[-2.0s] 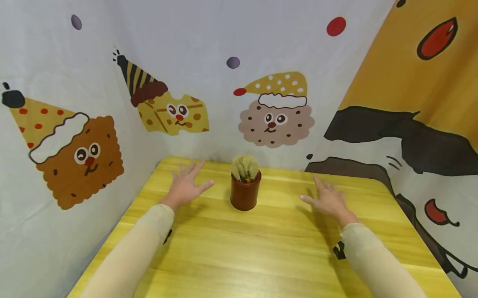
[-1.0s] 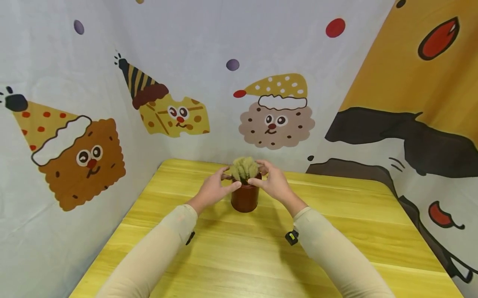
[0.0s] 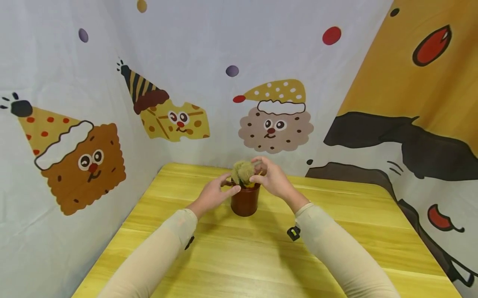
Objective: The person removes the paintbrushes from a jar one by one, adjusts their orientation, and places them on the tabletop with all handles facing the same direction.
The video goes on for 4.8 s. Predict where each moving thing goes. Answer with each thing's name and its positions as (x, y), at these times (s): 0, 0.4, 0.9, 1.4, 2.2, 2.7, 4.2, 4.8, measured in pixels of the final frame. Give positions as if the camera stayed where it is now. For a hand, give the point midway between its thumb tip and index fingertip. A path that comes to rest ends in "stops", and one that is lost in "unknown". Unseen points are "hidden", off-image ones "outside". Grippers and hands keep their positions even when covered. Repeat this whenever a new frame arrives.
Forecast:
yellow-handled paintbrush: (249, 182) (250, 179) (258, 167) (272, 163) (283, 185) (280, 205) (281, 217) (281, 217)
right hand: (251, 171) (255, 163) (265, 149) (285, 144) (292, 165) (286, 184) (286, 199) (286, 200)

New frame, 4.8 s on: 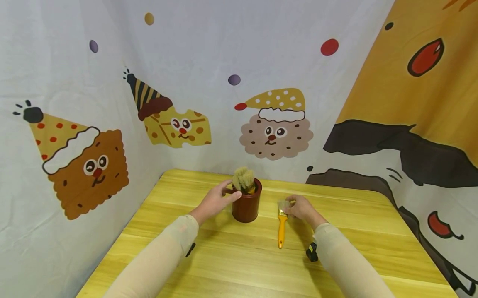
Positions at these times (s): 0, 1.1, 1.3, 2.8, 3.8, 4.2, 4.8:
yellow-handled paintbrush: hidden hidden hidden hidden (250, 186) (259, 173) (288, 168)
right hand: (286, 206) (288, 189) (281, 181) (251, 183) (250, 175) (263, 157) (296, 154)

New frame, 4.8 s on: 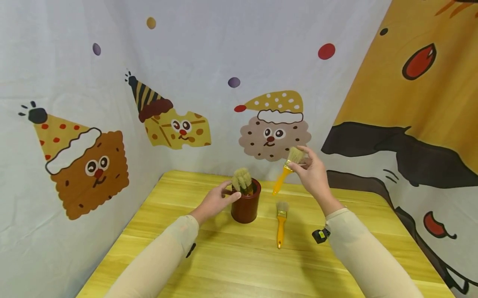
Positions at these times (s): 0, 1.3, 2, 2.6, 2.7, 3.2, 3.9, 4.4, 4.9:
yellow-handled paintbrush: (287, 169) (299, 216) (293, 221) (292, 222) (291, 222) (290, 222) (292, 227) stops
right hand: (294, 155) (302, 202) (296, 208) (295, 211) (295, 211) (295, 211) (298, 200) (273, 178) (249, 174)

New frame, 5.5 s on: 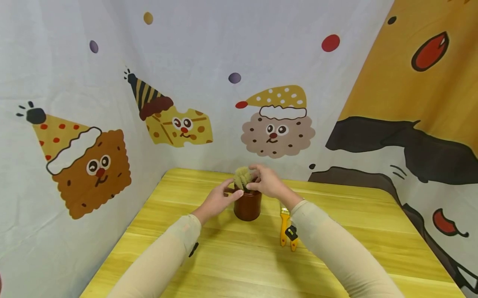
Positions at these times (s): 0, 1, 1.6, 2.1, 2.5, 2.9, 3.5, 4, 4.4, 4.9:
yellow-handled paintbrush: hidden (250, 184) (252, 176) (272, 159) (311, 183) (316, 215) (308, 227) stops
right hand: (249, 176) (249, 181) (250, 161) (276, 141) (314, 164) (318, 194) (309, 211) stops

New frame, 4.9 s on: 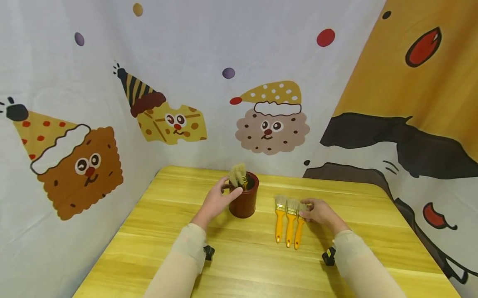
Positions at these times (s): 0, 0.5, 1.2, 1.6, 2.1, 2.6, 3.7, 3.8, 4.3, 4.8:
right hand: (302, 209) (307, 202) (262, 168) (248, 175) (242, 176) (242, 178) (244, 182) (244, 182) (245, 179) (249, 162)

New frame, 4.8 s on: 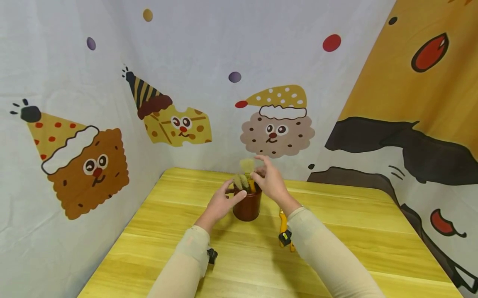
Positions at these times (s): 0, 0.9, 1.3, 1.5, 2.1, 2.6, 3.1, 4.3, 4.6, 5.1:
yellow-handled paintbrush: (249, 178) (282, 157) (311, 172) (326, 185) (327, 213) (319, 221) (320, 231) (316, 233) stops
right hand: (254, 165) (293, 142) (324, 155) (338, 169) (336, 196) (327, 204) (326, 215) (320, 215) stops

